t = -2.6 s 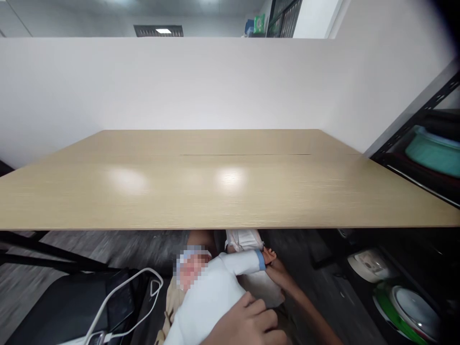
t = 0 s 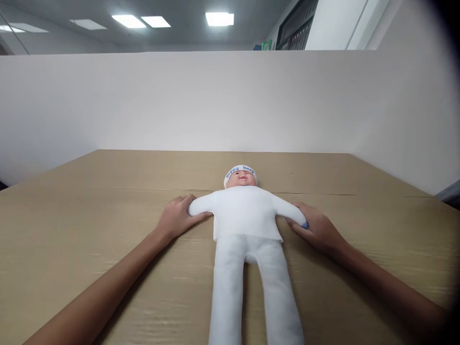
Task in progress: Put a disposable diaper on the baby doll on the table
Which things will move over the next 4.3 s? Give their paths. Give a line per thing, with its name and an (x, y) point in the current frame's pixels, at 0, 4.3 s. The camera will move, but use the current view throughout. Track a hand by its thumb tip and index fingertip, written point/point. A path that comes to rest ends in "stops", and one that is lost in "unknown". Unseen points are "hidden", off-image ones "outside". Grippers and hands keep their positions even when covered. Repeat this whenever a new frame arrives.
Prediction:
baby doll in white outfit: (247, 230) (259, 200)

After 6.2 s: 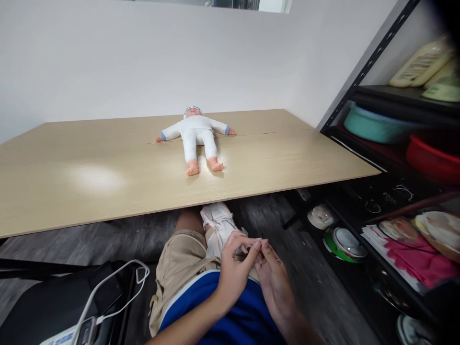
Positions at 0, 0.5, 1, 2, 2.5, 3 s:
left hand: (260, 242)/(262, 243) (266, 238)/(269, 238) (262, 239)/(266, 238) (254, 240)/(258, 235) (245, 241)/(247, 235) (242, 242)/(245, 237)
right hand: (263, 241)/(256, 241) (272, 242)/(266, 236) (264, 240)/(260, 238) (257, 243)/(251, 239) (251, 243)/(244, 237) (249, 244)/(242, 239)

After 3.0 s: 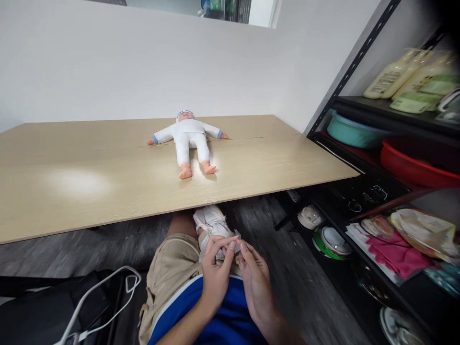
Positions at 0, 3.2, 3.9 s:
right hand: (241, 246)/(235, 241) (228, 253)/(224, 268) (207, 267)/(201, 267)

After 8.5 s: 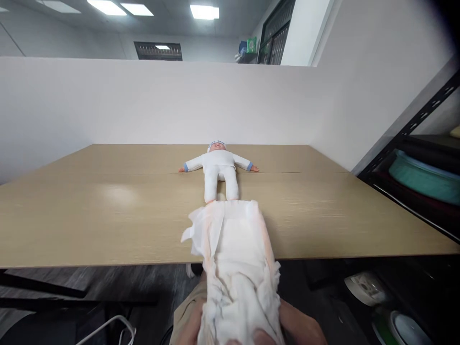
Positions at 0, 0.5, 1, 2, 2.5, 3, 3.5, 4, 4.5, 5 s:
white disposable diaper: hidden hidden (223, 266) (225, 253) (223, 222) (217, 199) (213, 191) stops

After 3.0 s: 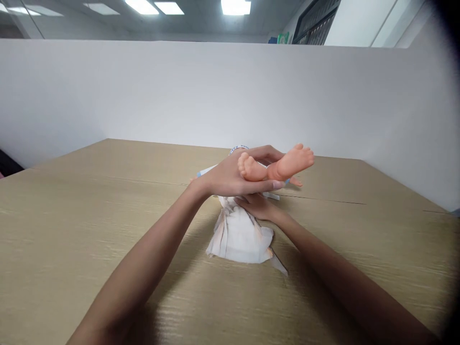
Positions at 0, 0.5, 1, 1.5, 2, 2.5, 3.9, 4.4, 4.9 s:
baby doll in white outfit: (246, 177) (244, 183) stops
white disposable diaper: (241, 230) (244, 233) (244, 233) (244, 233) (244, 233) (244, 233) (245, 230) (247, 217) (244, 185)
left hand: (283, 189)/(290, 169) (258, 240)/(272, 210) (204, 239)/(229, 226) (199, 236)/(228, 229) (205, 234)/(227, 233) (229, 263)/(232, 232) (221, 239)/(227, 233) (228, 205)/(225, 211) (236, 162)/(230, 167)
right hand: (237, 194)/(235, 193) (263, 224)/(261, 191) (289, 241)/(269, 236) (295, 237)/(275, 232) (289, 239)/(272, 235) (280, 242)/(265, 223) (256, 266)/(265, 259) (273, 218)/(269, 217) (261, 166)/(256, 169)

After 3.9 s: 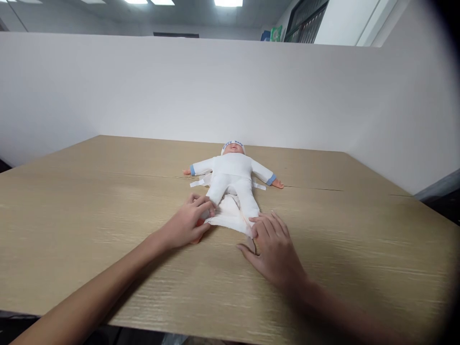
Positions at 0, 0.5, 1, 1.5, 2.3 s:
white disposable diaper: (230, 213) (231, 201) (232, 176) (237, 199) (231, 202)
left hand: (210, 222)/(215, 217) (214, 192)/(213, 198) (224, 155)/(219, 160) (221, 174)/(222, 180) (210, 184)/(207, 181)
right hand: (240, 244)/(248, 237) (255, 202)/(252, 202) (247, 158)/(244, 161) (254, 179)/(252, 180) (240, 201)/(239, 179)

